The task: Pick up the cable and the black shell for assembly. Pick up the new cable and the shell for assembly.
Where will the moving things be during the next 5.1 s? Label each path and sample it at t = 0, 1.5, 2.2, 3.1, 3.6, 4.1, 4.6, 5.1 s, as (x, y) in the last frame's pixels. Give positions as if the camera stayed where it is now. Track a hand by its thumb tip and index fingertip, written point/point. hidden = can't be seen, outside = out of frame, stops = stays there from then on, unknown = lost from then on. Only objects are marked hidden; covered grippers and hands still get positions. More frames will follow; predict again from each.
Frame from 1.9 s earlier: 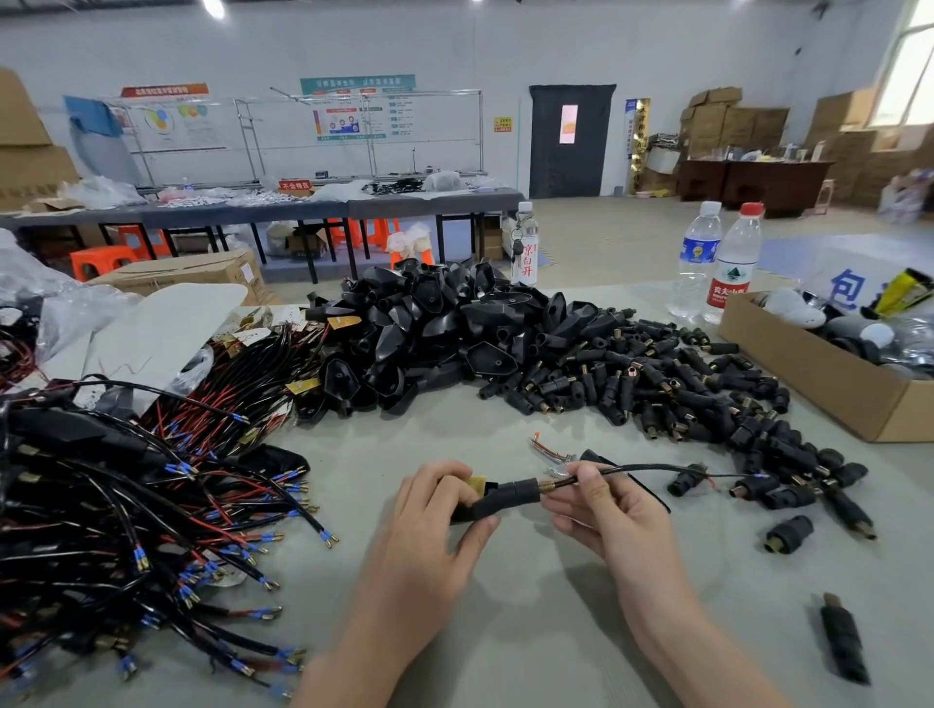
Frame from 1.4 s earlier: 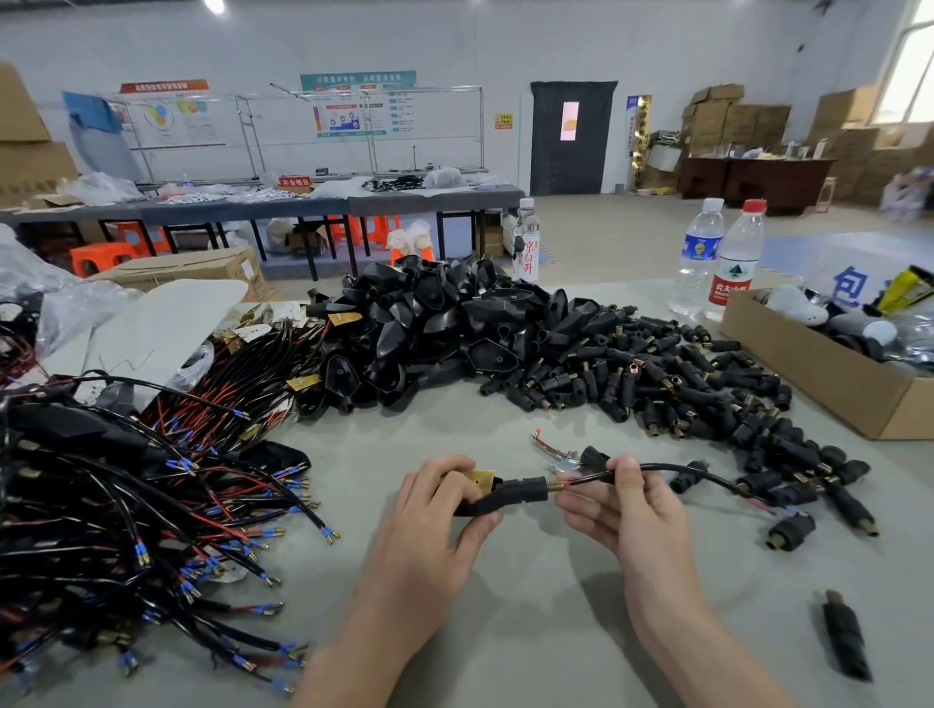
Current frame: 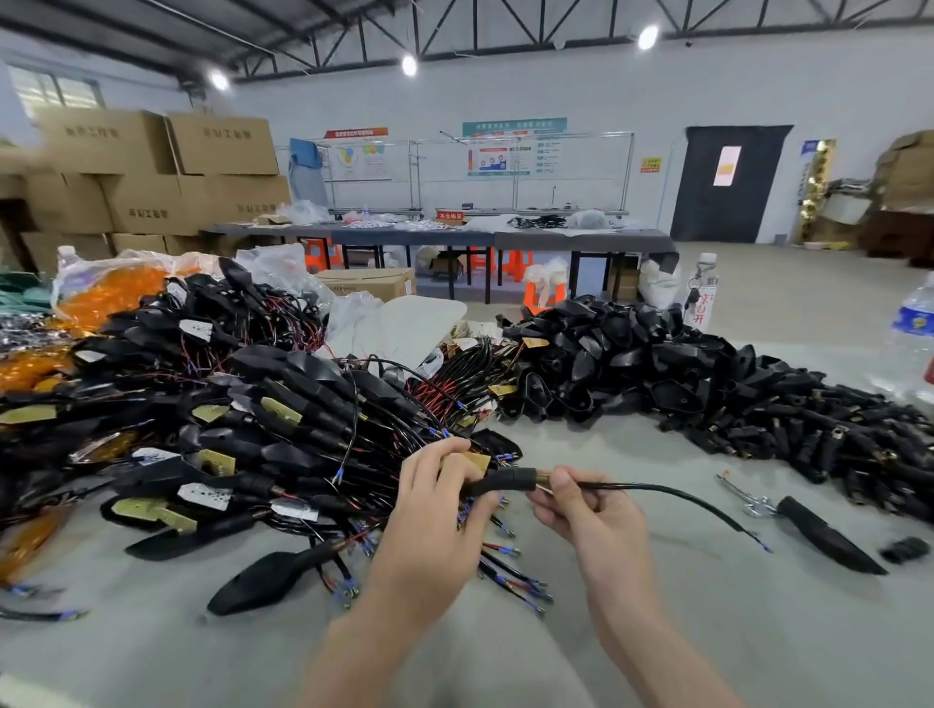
assembled black turn signal with cable: (508, 479) (382, 369) hidden hidden hidden hidden hidden hidden
black and red cable with LED board: hidden hidden hidden (568, 267) (652, 477) (648, 472) (624, 493) (623, 507)
black plastic shell: (829, 536) (829, 536) (829, 536) (817, 524) (810, 517) (779, 521) (763, 509) (764, 505)
left hand: (494, 495)/(482, 491) (384, 378)/(387, 356) (470, 382)/(461, 374) (570, 300)/(580, 298) (660, 479)/(652, 475) (679, 486)/(671, 480) (688, 504)/(685, 497) (694, 515)/(697, 509)
right hand: (556, 470)/(548, 473) (550, 425)/(532, 410) (641, 430)/(627, 417) (767, 463)/(773, 446) (777, 524)/(784, 489) (765, 491)/(752, 478) (783, 494)/(762, 494) (778, 490)/(756, 487)

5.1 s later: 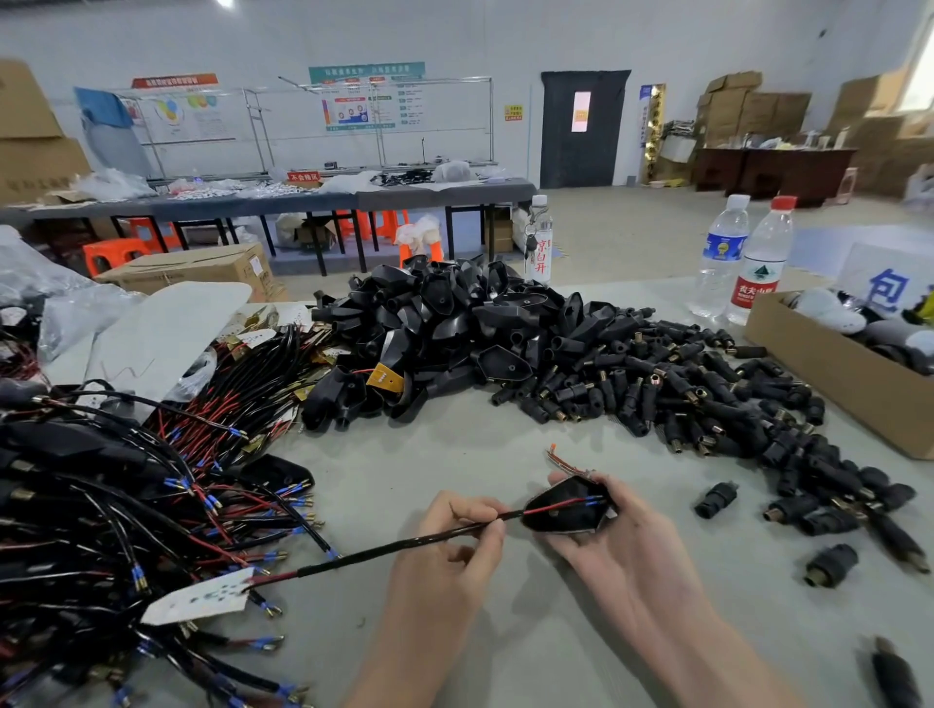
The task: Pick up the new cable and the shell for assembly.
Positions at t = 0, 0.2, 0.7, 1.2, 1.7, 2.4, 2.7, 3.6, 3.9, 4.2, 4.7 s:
black and red cable with LED board: (409, 545) (400, 539) (411, 539) (536, 490) (592, 471) (625, 486) (632, 482) (625, 488) (546, 502) (537, 502) (536, 499)
black plastic shell: (566, 505) (542, 507) (486, 533) (467, 510) (463, 505) (474, 512) (484, 512) (475, 514) (403, 515) (389, 518) (384, 519)
left hand: (499, 528)/(494, 527) (501, 522)/(493, 516) (516, 534)/(506, 507) (470, 510)/(467, 488) (458, 508)/(453, 485) (460, 506)/(466, 496) (458, 497)/(471, 496) (458, 523)/(471, 494) (377, 507)/(401, 487) (356, 508)/(381, 491) (351, 503)/(374, 490)
right hand: (590, 471)/(570, 471) (571, 480)/(548, 472) (537, 499)/(498, 491) (593, 471)/(559, 471) (678, 454)/(649, 448) (577, 484)/(574, 480) (585, 480)/(583, 475) (560, 495)/(558, 481) (624, 473)/(585, 465) (641, 465)/(620, 467) (638, 462)/(625, 466)

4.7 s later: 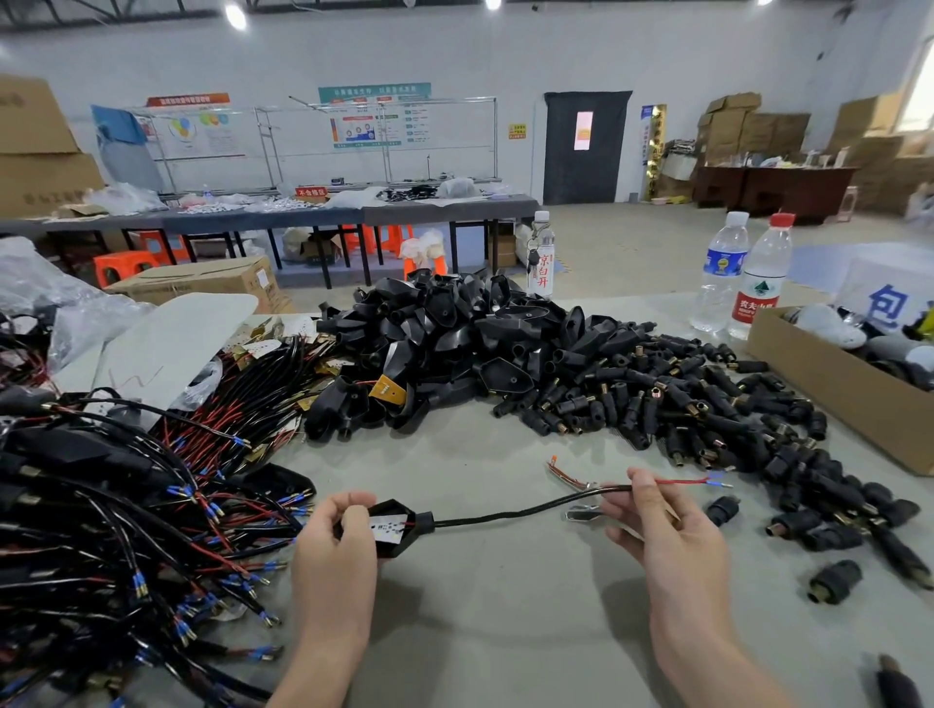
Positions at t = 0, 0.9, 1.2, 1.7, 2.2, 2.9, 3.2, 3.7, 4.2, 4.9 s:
black and red cable with LED board: (537, 509) (517, 524) (481, 540) (490, 537) (485, 516) (479, 513) (479, 514) (497, 517) (503, 526) (484, 531)
black plastic shell: (385, 528) (332, 540) (315, 546) stops
black rubber stem with threaded tip: (721, 511) (721, 511) (721, 511) (715, 520) (618, 495) (592, 499) (591, 504) (590, 501) (560, 511) (545, 520)
left hand: (353, 513)/(376, 499) (501, 540)/(516, 526) (485, 552)/(500, 548) (489, 536)/(486, 550) (479, 530)/(475, 534) (473, 523)/(465, 529) (473, 529)/(461, 539) (484, 539)/(473, 545) (489, 536)/(481, 543) (481, 514)/(483, 529)
right hand: (639, 473)/(625, 477) (542, 515)/(536, 519) (603, 514)/(605, 486) (696, 508)/(712, 476) (614, 480)/(597, 474) (595, 502)/(580, 478) (590, 501)/(575, 477) (580, 506)/(579, 483) (564, 515)/(574, 474) (582, 501)/(562, 483)

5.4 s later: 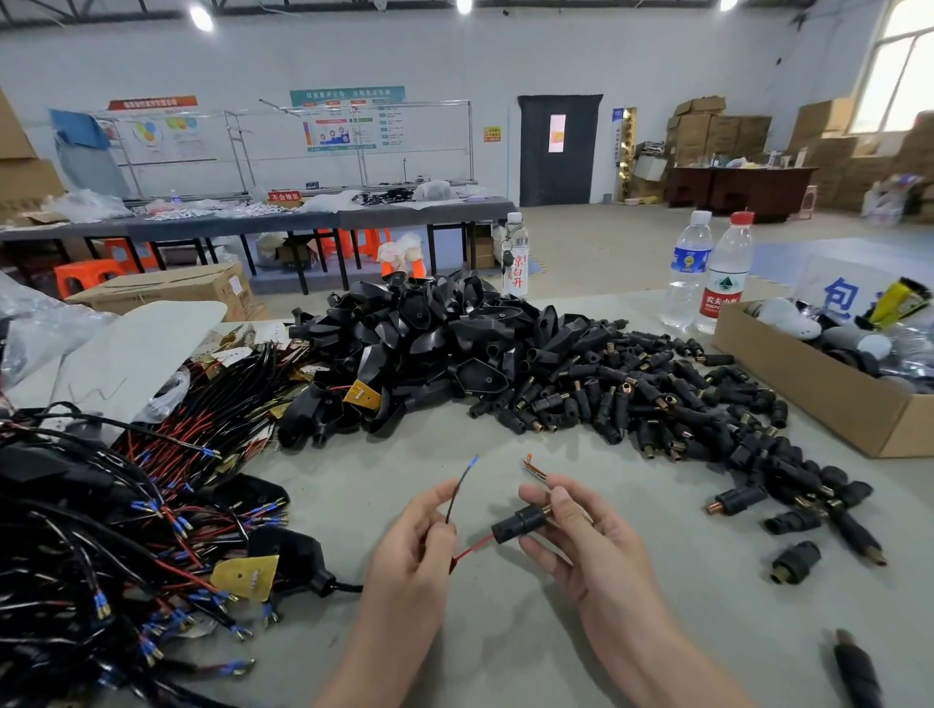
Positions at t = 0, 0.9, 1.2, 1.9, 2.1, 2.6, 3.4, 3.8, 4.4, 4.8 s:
black and red cable with LED board: (454, 556) (484, 561) (479, 575) (486, 575) (484, 575) (477, 578) (461, 570) (453, 554) (449, 557) (444, 553)
black rubber stem with threaded tip: (520, 523) (548, 507) (548, 509) (542, 514) (527, 516) (517, 520) (525, 530) (509, 522) (518, 509) (513, 509)
left hand: (444, 527)/(468, 496) (475, 554)/(472, 569) (491, 571)/(480, 589) (487, 551)/(485, 559) (485, 537)/(482, 559) (472, 527)/(477, 549) (487, 539)/(481, 556) (477, 535)/(471, 543) (482, 536)/(481, 525) (479, 532)/(487, 523)
right hand: (553, 494)/(539, 483) (575, 492)/(570, 480) (575, 492)/(570, 479) (578, 488)/(557, 458) (565, 494)/(542, 466) (552, 497)/(533, 469) (550, 513)/(533, 479) (532, 508)/(514, 504) (552, 501)/(529, 487) (545, 504)/(526, 490)

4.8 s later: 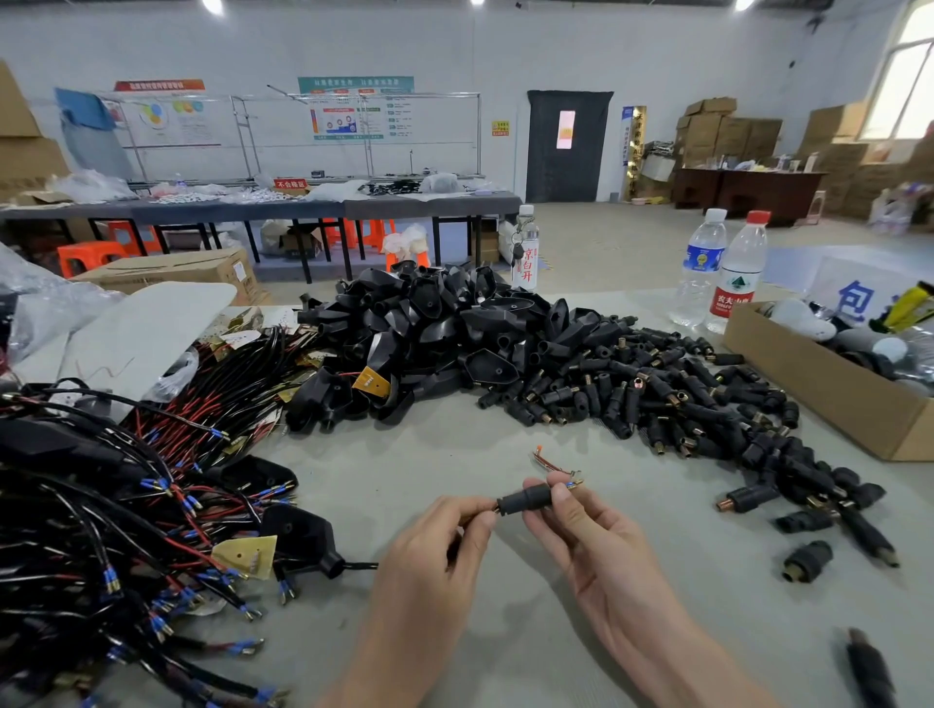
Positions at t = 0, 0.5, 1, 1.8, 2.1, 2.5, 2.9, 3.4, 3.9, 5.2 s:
black and red cable with LED board: (457, 540) (453, 531) (465, 539) (479, 541) (495, 521) (491, 521) (486, 526) (538, 510) (570, 496) (612, 472)
black plastic shell: (302, 539) (307, 537) (307, 538) (307, 540) (330, 544) (331, 543) (339, 544) (329, 547) (398, 539) (454, 549)
black rubber stem with threaded tip: (525, 499) (534, 494) (539, 503) (523, 516) (547, 502) (543, 499) (519, 514) (499, 530) (489, 526) (507, 518)
left hand: (493, 520)/(500, 512) (482, 516)/(489, 522) (493, 521)/(496, 532) (508, 530)/(503, 528) (493, 530)/(494, 529) (490, 532)/(488, 519) (487, 530)/(490, 526) (499, 547)/(496, 525) (478, 536)/(471, 523) (489, 555)/(475, 535)
right hand: (559, 495)/(539, 481) (575, 482)/(548, 474) (583, 479)/(553, 470) (576, 479)/(552, 481) (574, 487)/(551, 479) (572, 485)/(550, 478) (553, 496)/(531, 485) (548, 492)/(514, 492) (637, 462)/(603, 469) (553, 493)/(547, 500)

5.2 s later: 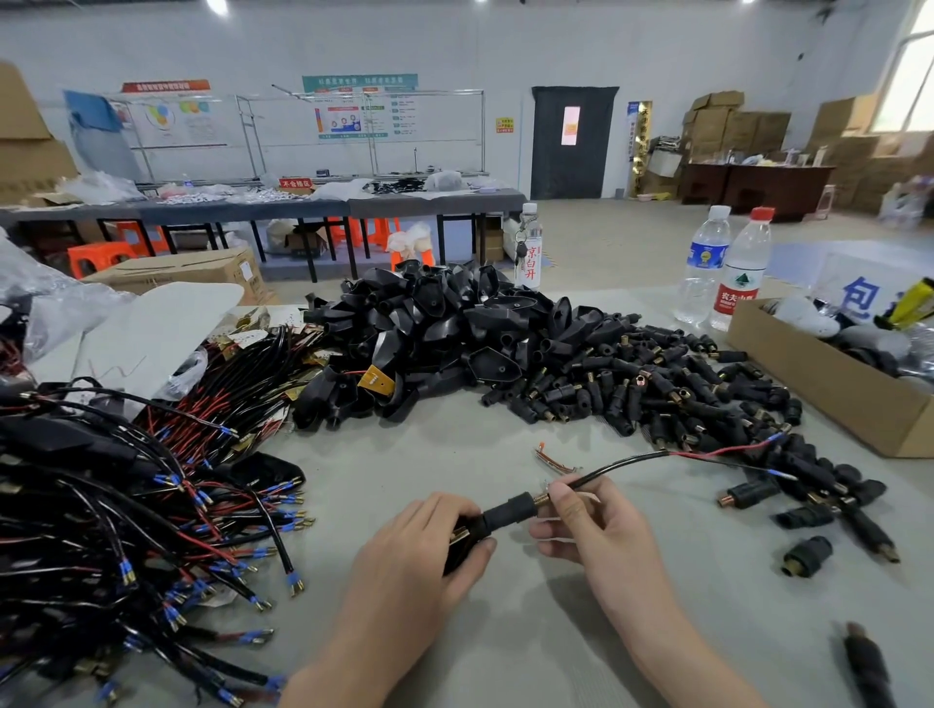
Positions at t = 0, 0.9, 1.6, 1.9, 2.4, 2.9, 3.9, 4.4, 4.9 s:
black and red cable with LED board: (613, 467) (623, 475) (620, 495) (619, 494) (616, 490) (613, 494) (650, 510) (563, 560) outside
black plastic shell: (457, 543) (469, 547) (472, 552) (462, 549) (457, 553) (443, 542) (462, 548) (298, 493) outside
black rubber stem with threaded tip: (509, 512) (527, 516) (509, 531) (491, 529) (483, 531) (468, 524) (518, 524) (373, 497) outside
left hand: (491, 548)/(478, 529) (500, 544)/(493, 533) (500, 547)/(494, 538) (500, 542)/(485, 531) (501, 537)/(486, 531) (487, 534)/(471, 525) (459, 531)/(455, 539) (359, 514)/(404, 513) outside
right hand: (554, 489)/(548, 496) (550, 485)/(551, 494) (522, 502)/(536, 514) (520, 510)/(534, 515) (551, 487)/(553, 491) (559, 486)/(550, 495) (563, 499)/(558, 500) (436, 497)/(436, 497) (52, 526)/(80, 474)

